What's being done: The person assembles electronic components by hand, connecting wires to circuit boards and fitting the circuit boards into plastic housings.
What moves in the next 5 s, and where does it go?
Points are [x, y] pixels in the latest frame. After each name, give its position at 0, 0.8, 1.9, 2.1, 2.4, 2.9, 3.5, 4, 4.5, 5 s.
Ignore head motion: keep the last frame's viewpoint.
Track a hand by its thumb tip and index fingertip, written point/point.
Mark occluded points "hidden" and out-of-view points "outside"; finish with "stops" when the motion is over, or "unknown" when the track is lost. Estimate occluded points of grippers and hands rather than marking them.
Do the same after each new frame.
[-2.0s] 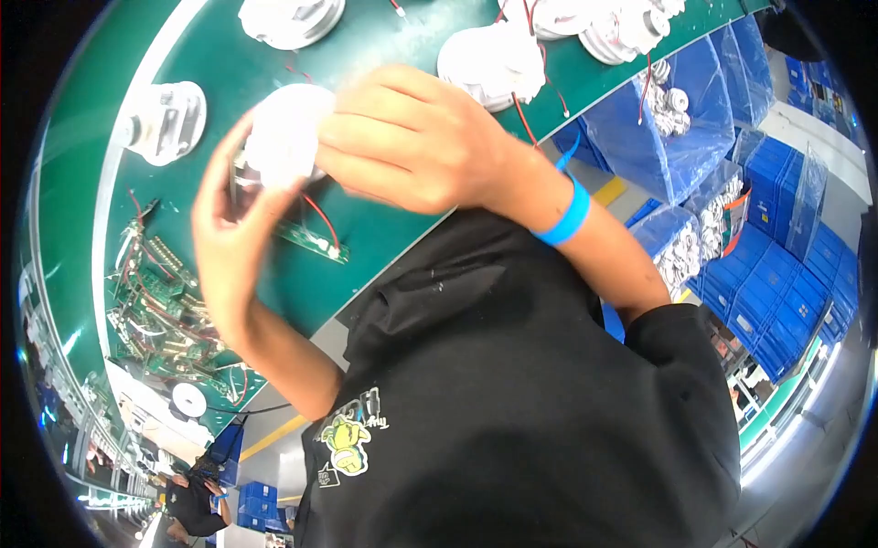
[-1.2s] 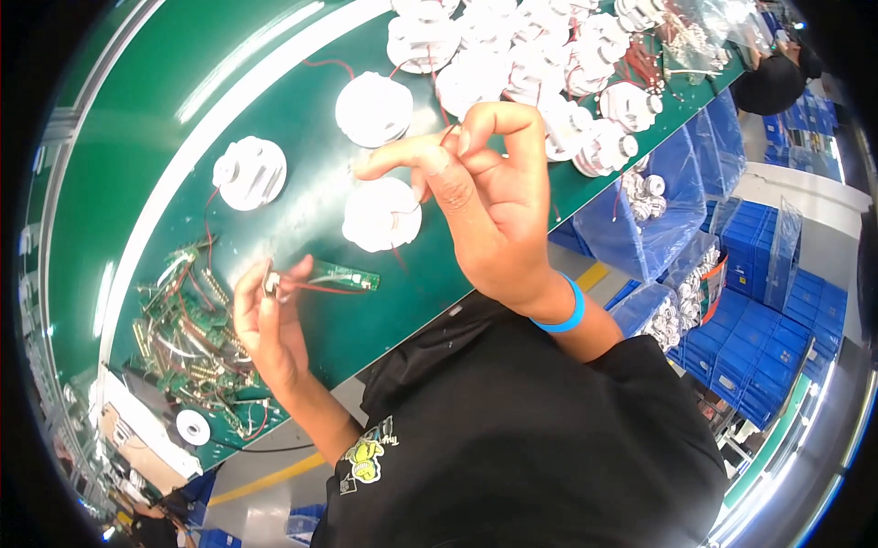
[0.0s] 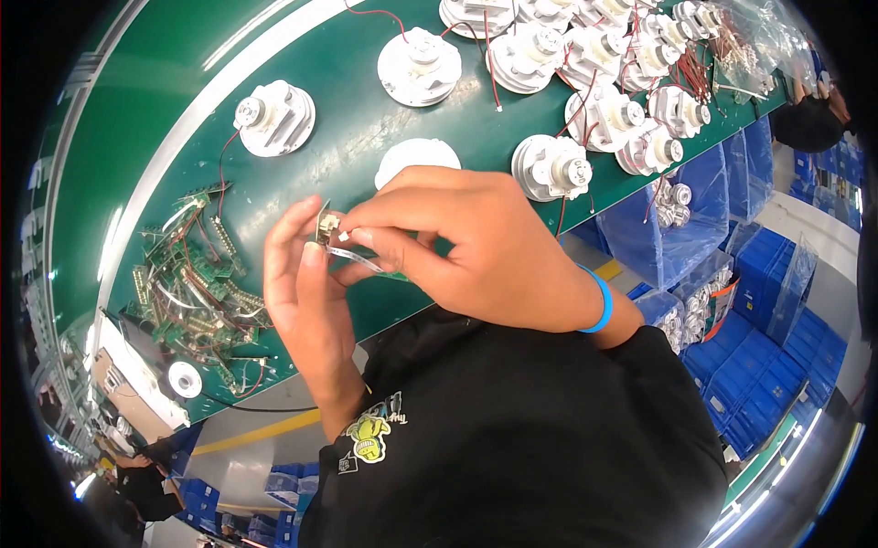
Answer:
white round motor housing: [417, 162] [417, 162] [417, 162] [417, 162] [417, 162] [417, 162] [417, 162] [417, 162] [417, 162] [280, 42]
wired green circuit board pair: [338, 244] [343, 240] [370, 282] [388, 290] [400, 283] [399, 284] [412, 267] [411, 271] [421, 287] outside
left hand: [310, 246]/[307, 196] [325, 245]/[325, 206] [307, 227]/[333, 184] [329, 236]/[355, 181] [355, 247]/[371, 196] [361, 262]/[353, 201] [354, 264]/[363, 193] [369, 253]/[359, 193] [375, 277]/[365, 212] [85, 140]/[79, 135]
right hand: [383, 248]/[367, 232] [386, 254]/[367, 221] [502, 230]/[502, 206] [430, 252]/[423, 242] [417, 262]/[405, 243] [415, 259]/[405, 255] [414, 247]/[436, 283] [414, 247]/[442, 276] [400, 255]/[418, 274] outside

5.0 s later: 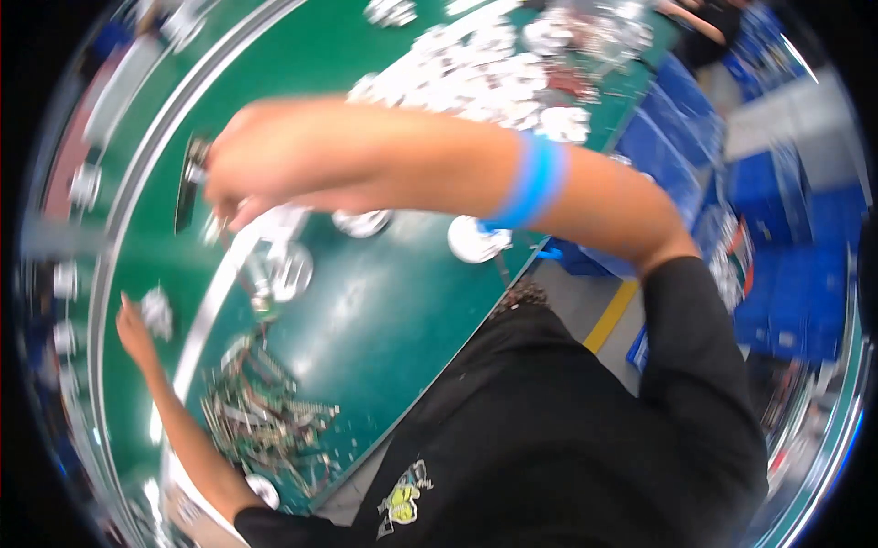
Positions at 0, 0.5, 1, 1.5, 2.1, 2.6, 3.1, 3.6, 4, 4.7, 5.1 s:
white round motor housing: [279, 222] [163, 202] stops
wired green circuit board pair: [206, 205] [295, 60] hidden hidden hidden hidden hidden hidden hidden hidden hidden
white round motor housing: [156, 312] [161, 334] [291, 363] [343, 350] [346, 352] [347, 350] [345, 346] [349, 347] [348, 346] [350, 333] [350, 333]
red and black connector wire: hidden hidden [591, 119] [412, 310] hidden hidden hidden hidden hidden [410, 329] [410, 329]
white round motor housing: hidden [407, 7] [407, 7] [407, 7] [407, 7] [407, 7] [407, 7] [407, 7] [407, 7] [407, 7] [217, 158]
left hand: [133, 292]/[124, 287] [142, 320]/[150, 311] [251, 381]/[278, 343] [377, 350]/[311, 341] [384, 355]/[317, 340] [387, 355]/[318, 337] [381, 355]/[318, 336] [389, 355]/[317, 342] [395, 351]/[333, 331] [216, 186]/[223, 134] [214, 194]/[204, 154]
right hand: [260, 207]/[237, 205] [606, 75]/[601, 66] [613, 130]/[617, 129] [460, 317]/[454, 304] [382, 330]/[380, 321] [367, 343]/[367, 346] [369, 347]/[370, 345] [371, 346]/[367, 322] [373, 342]/[370, 327] [407, 332]/[397, 299] [410, 328]/[398, 297]

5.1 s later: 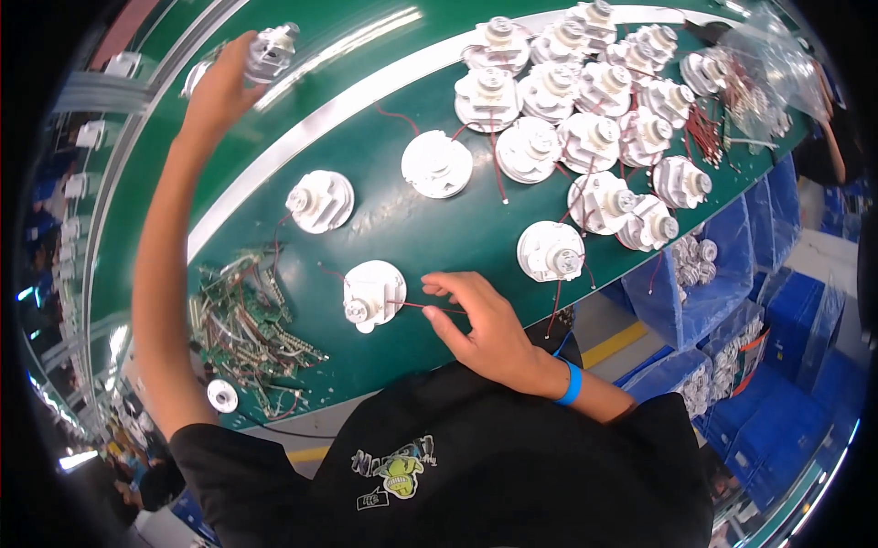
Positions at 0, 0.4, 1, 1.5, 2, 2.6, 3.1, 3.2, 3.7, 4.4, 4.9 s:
white round motor housing: [270, 55] [467, 251] [440, 249] stops
wired green circuit board pair: hidden hidden hidden [204, 306] [169, 311] [272, 396] [379, 428] [388, 426] [342, 398] [338, 370] [349, 373]
left hand: [260, 87]/[261, 41] [448, 298]/[449, 225] [406, 248]/[405, 213] [214, 348]/[199, 323] [157, 340]/[149, 328] [222, 453]/[200, 421] [359, 413]/[356, 369] [382, 417]/[381, 381] [321, 450]/[319, 400] [312, 383]/[327, 359] [304, 366]/[328, 345]
right hand: [430, 315]/[430, 279] [399, 350]/[398, 306] [413, 328]/[394, 292] [411, 338]/[382, 280] [409, 342]/[383, 293] [326, 343]/[306, 331] [342, 392]/[329, 345] [345, 399]/[338, 338] [334, 336]/[333, 307] [310, 269]/[297, 251] [322, 302]/[315, 281]

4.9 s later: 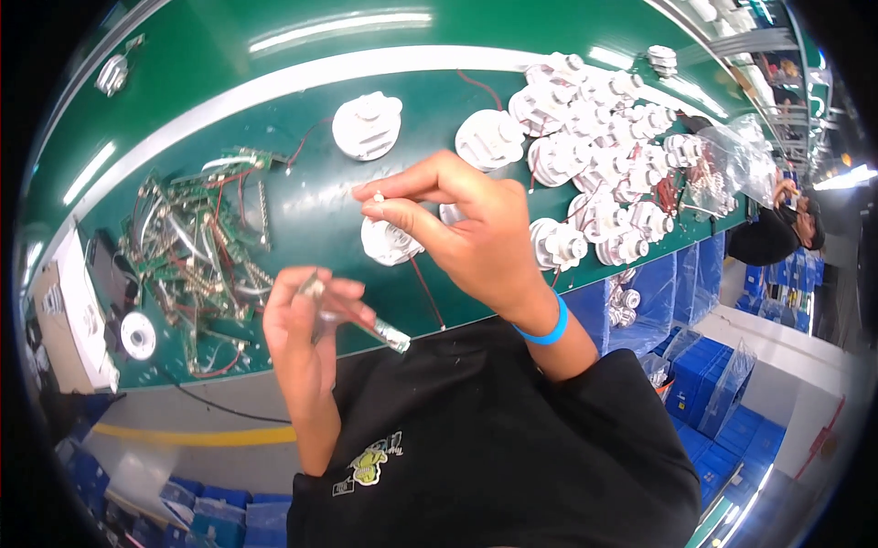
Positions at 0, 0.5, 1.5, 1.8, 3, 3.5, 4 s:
red and black connector wire: [428, 293] [428, 293] [428, 293] [428, 293] [388, 276] stops
wired green circuit board pair: [350, 312] [345, 280] [322, 280] [329, 298] [364, 338] stops
left hand: [297, 292]/[326, 276] [329, 268]/[343, 231] [341, 275]/[328, 229] [312, 252]/[299, 215] [345, 280]/[364, 237] [346, 281]/[364, 236] [353, 276]/[360, 239]
right hand: [385, 204]/[382, 180] [375, 278]/[356, 241] [369, 281]/[361, 248] [430, 297]/[443, 265] [399, 295]/[409, 289] [394, 287]/[404, 276] [394, 289]/[406, 277]

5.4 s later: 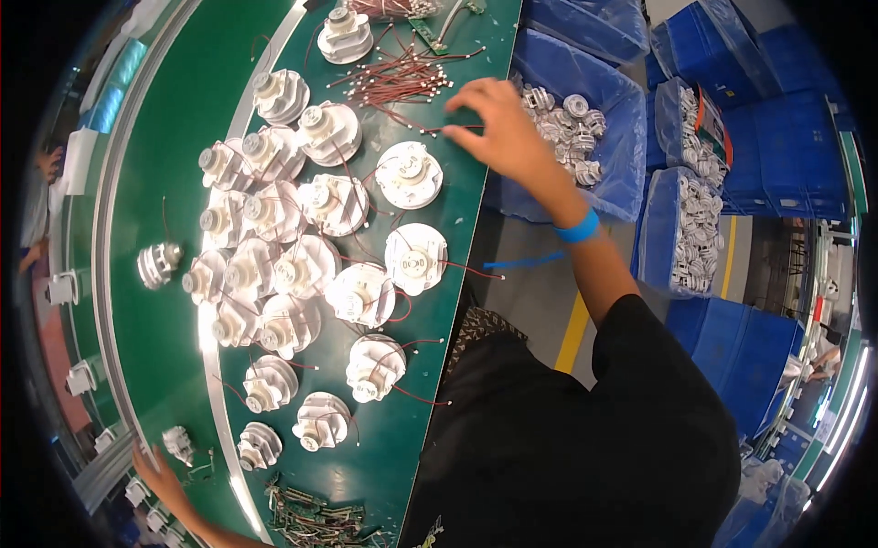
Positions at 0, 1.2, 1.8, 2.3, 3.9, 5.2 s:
white round motor housing: [159, 263] [359, 484] [359, 475] [358, 475] [350, 486] [350, 486]
red and black connector wire: [446, 129] hidden [360, 478] [361, 479] hidden hidden
wired green circuit board pair: hidden hidden hidden hidden [332, 486] [330, 517]
left hand: [147, 442]/[129, 432] [366, 468]/[330, 499] [378, 453]/[334, 480] [383, 452]/[338, 474] [347, 503]/[336, 499] [314, 511]/[303, 510]
right hand: [456, 125]/[457, 113] [377, 494]/[378, 488] [370, 475]/[376, 474] [374, 473]/[379, 472] [337, 473]/[325, 471] [340, 505]/[334, 504]

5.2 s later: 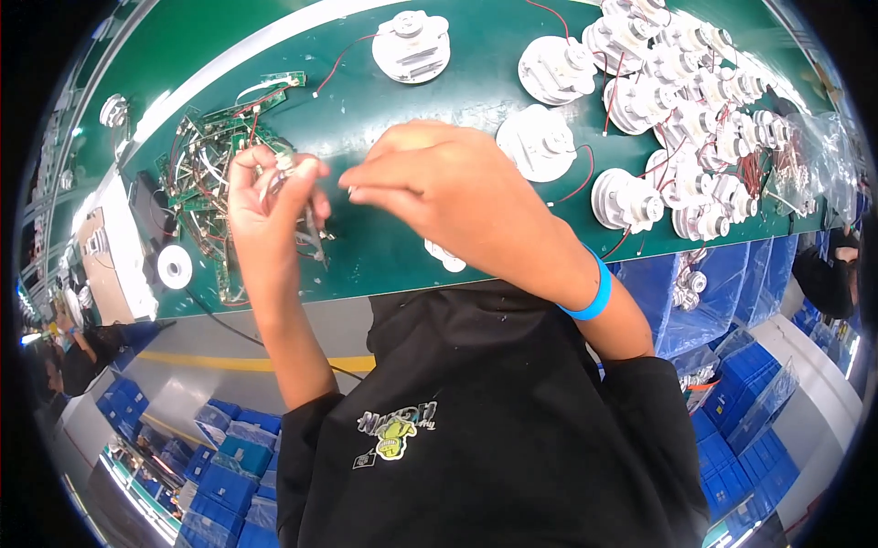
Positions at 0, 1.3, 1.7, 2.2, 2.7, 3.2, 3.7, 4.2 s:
red and black connector wire: hidden [509, 312] [509, 312] [509, 312] [509, 312] [523, 240] [443, 229] [443, 234]
wired green circuit board pair: [295, 199] [368, 181] [365, 185] [360, 189] [340, 214] [356, 231] [435, 257] [433, 264]
left hand: [302, 168]/[280, 149] [367, 190]/[367, 149] [362, 197]/[363, 160] [362, 195]/[352, 157] [312, 169]/[344, 145] [341, 200]/[372, 169] [412, 240]/[418, 191] [414, 251]/[414, 195]
right hand: [372, 207]/[365, 196] [398, 175]/[416, 186] [392, 188]/[412, 193] [384, 181]/[391, 181] [515, 257]/[536, 210] [528, 261]/[532, 242] [456, 263]/[454, 241] [450, 256]/[455, 245]

